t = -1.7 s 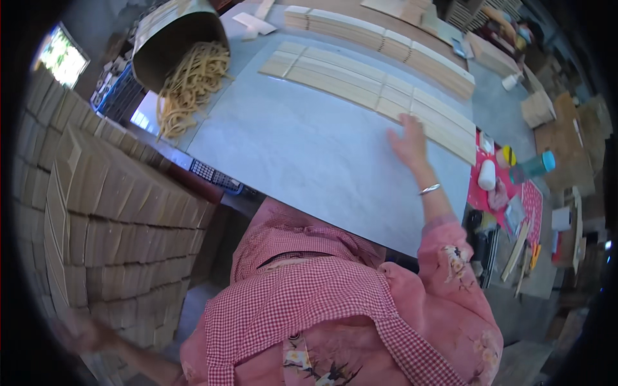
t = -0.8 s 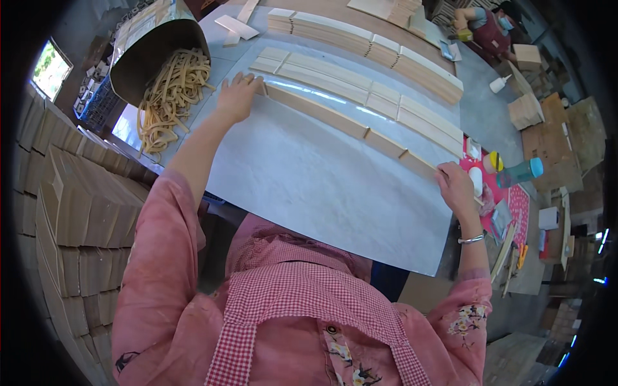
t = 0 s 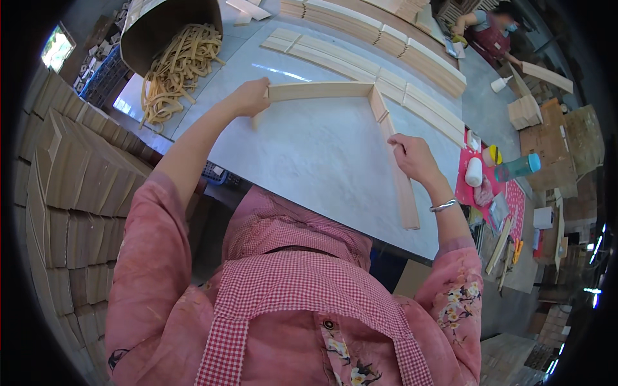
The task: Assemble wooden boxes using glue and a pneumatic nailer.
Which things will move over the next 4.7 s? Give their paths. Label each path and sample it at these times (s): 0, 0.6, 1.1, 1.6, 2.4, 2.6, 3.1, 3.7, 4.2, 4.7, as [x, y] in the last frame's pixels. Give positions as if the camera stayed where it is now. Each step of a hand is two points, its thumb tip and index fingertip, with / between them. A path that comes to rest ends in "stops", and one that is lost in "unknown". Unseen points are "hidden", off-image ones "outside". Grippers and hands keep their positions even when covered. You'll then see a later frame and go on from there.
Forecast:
grooved wooden strip (box frame): [357, 90] [331, 88] [305, 113] [305, 114] [307, 112] [312, 108] [294, 122] [318, 138] [320, 139] [322, 148]
tan rubber band: hidden hidden hidden hidden hidden hidden [206, 91] [304, 94] [281, 90] [273, 129]
left hand: [263, 100]/[270, 91] [249, 101]/[257, 88] [260, 106]/[265, 93] [261, 129]/[262, 95] [263, 143]/[263, 97] [269, 140]/[263, 109] [272, 143]/[268, 106] [275, 168]/[268, 111] [275, 167]/[263, 106] [275, 170]/[273, 117]
right hand: [400, 149]/[391, 141] [383, 157]/[372, 146] [332, 138]/[339, 132] [335, 136]/[343, 130] [263, 134]/[271, 129] [228, 114]/[231, 103] [229, 94]/[233, 94] [296, 93]/[302, 95] [290, 68]/[297, 71] [271, 130]/[278, 128]

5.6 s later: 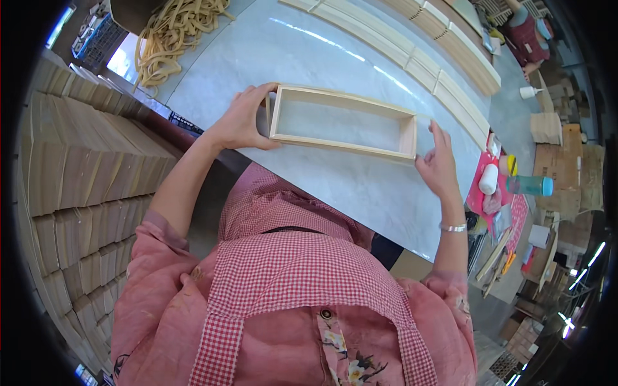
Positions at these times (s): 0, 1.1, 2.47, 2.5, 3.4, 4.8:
grooved wooden strip (box frame): [344, 123] [340, 124] [366, 131] stops
tan rubber band: [340, 152] [316, 144] hidden hidden hidden hidden
white glue bottle with red nozzle: [489, 179] [489, 179] [500, 166] [494, 164] [364, 143] [438, 156]
left hand: [274, 143]/[277, 88] [265, 133]/[263, 126] [345, 153]/[358, 142] [351, 154]/[364, 143] [352, 195]/[357, 171] [348, 195]/[353, 172]
right hand: [419, 156]/[430, 123] [330, 112]/[343, 87] [501, 175]/[503, 173] [499, 175]/[501, 171] [363, 156]/[387, 127] [434, 163]/[460, 153]

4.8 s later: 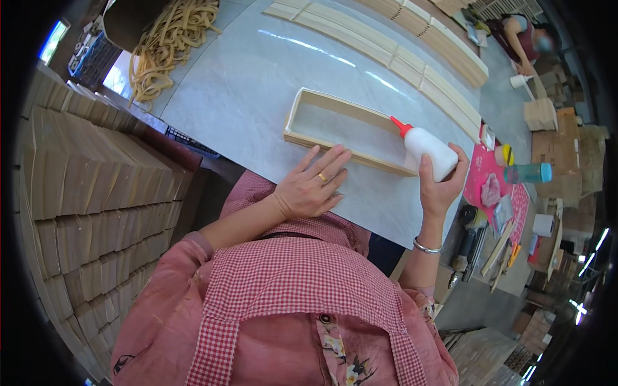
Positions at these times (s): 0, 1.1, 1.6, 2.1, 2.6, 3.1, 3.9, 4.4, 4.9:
white glue bottle with red nozzle: [428, 151] [444, 207] [340, 165] [397, 192] [436, 214] [480, 190] [486, 166] stops
flat wooden base panel: hidden hidden hidden hidden hidden hidden [410, 309] [417, 308] [522, 216]
left hand: [339, 196]/[343, 173] [335, 193]/[340, 172] [339, 197]/[340, 178] [341, 194]/[344, 171] [338, 194]/[341, 171] [329, 195]/[335, 173] [315, 182]/[325, 158] [314, 184]/[325, 160] [314, 182]/[327, 169]
right hand: [424, 157]/[450, 145] [441, 213]/[465, 204] [337, 179]/[366, 153] [392, 200]/[423, 186] [432, 219]/[456, 213] [477, 191]/[487, 201] [443, 300]/[436, 311] [410, 297]/[404, 314] [492, 242]/[512, 245]

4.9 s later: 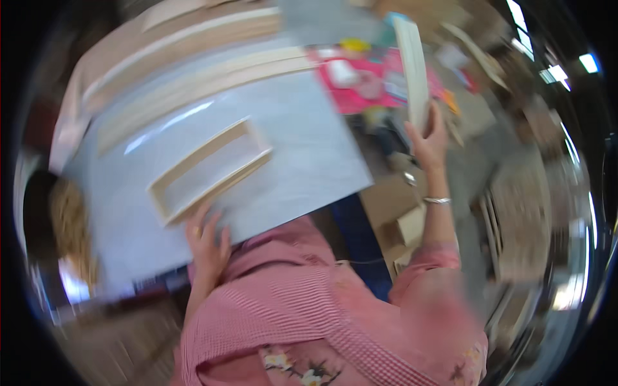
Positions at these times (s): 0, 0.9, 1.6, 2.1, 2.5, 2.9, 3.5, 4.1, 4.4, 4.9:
grooved wooden strip (box frame): [210, 172] [219, 193] [219, 196] [225, 190] [225, 192] [220, 198] [246, 183] [214, 197] [220, 200] [225, 199]
flat wooden base panel: [413, 77] [199, 174] [202, 176] [211, 169] [211, 168] [212, 173] [215, 169] [207, 173] [208, 177] [210, 179]
yellow pneumatic nailer: [394, 145] [394, 145] [394, 145] [394, 145] [394, 145] [394, 145] [394, 145] [394, 145] [386, 140] [396, 118]
left hand: [224, 230]/[219, 215] [173, 222]/[168, 221] [173, 225]/[170, 225] [172, 226]/[167, 226] [170, 228]/[166, 228] [162, 233]/[159, 234] [249, 184]/[233, 167] [256, 180]/[239, 167] [255, 176]/[238, 167] [264, 166]/[247, 161]
right hand: [409, 124]/[431, 105] [261, 157]/[221, 130] [260, 162]/[220, 133] [289, 152]/[289, 149] [286, 153]/[286, 152] [281, 164]/[282, 164] [261, 140]/[261, 137] [256, 138]/[258, 135] [353, 128]/[360, 111] [388, 137]/[395, 134]

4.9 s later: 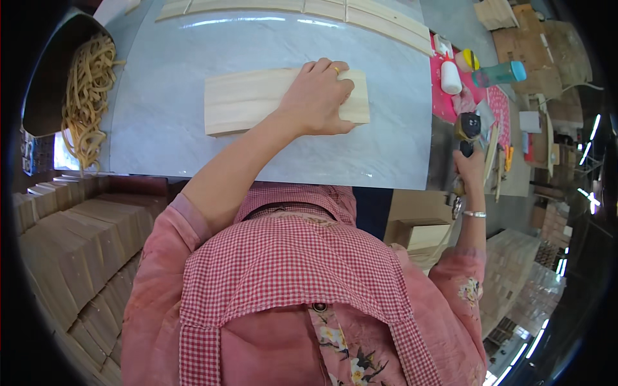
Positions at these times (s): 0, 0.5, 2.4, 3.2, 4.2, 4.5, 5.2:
grooved wooden strip (box frame): [285, 125] [281, 127] [284, 131] [282, 128] [316, 109] [316, 109] [267, 109]
flat wooden base panel: [282, 99] [283, 99] [284, 101] [283, 99] [306, 82] [306, 82] [297, 82]
yellow pneumatic nailer: [467, 140] [429, 152] [422, 93] [420, 91] [410, 119] [410, 119] [365, 129]
left hand: [347, 117]/[334, 102] [352, 116]/[347, 93] [353, 121]/[350, 89] [353, 124]/[346, 91] [284, 109]/[278, 86] [286, 109]/[279, 87] [275, 122]/[262, 96]
right hand: [455, 152]/[460, 153] [413, 159]/[419, 165] [407, 97]/[415, 104] [404, 96]/[415, 108] [394, 132]/[402, 133] [393, 132]/[402, 133] [331, 155]/[345, 139]

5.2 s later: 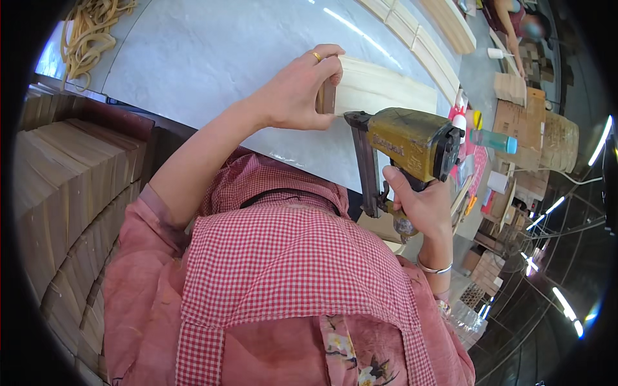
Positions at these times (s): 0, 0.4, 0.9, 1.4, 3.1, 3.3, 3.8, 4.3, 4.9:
grooved wooden strip (box frame): [328, 98] [328, 97] [329, 94] [328, 87] [319, 84] [318, 84] [391, 118] [264, 33] hidden
flat wooden base panel: [379, 93] [379, 90] [372, 75] [358, 78] [384, 103] [385, 103] [388, 91] [261, 37] hidden
yellow pneumatic nailer: [404, 154] [401, 152] [402, 124] [412, 104] [447, 101] [445, 101] [466, 157] [441, 170] hidden
left hand: [324, 113]/[329, 83] [328, 113]/[330, 84] [331, 111]/[331, 79] [307, 108]/[299, 81] [370, 119]/[372, 96] [369, 120]/[371, 96] [366, 109]/[368, 78] [232, 107]/[225, 70] [125, 209]/[110, 209]
right hand: [387, 172]/[397, 160] [384, 173]/[394, 159] [385, 145]/[396, 132] [398, 125]/[409, 117] [439, 110]/[442, 116] [438, 111]/[441, 117] [453, 162]/[459, 157] [435, 179]/[447, 176] [365, 105]/[370, 90]

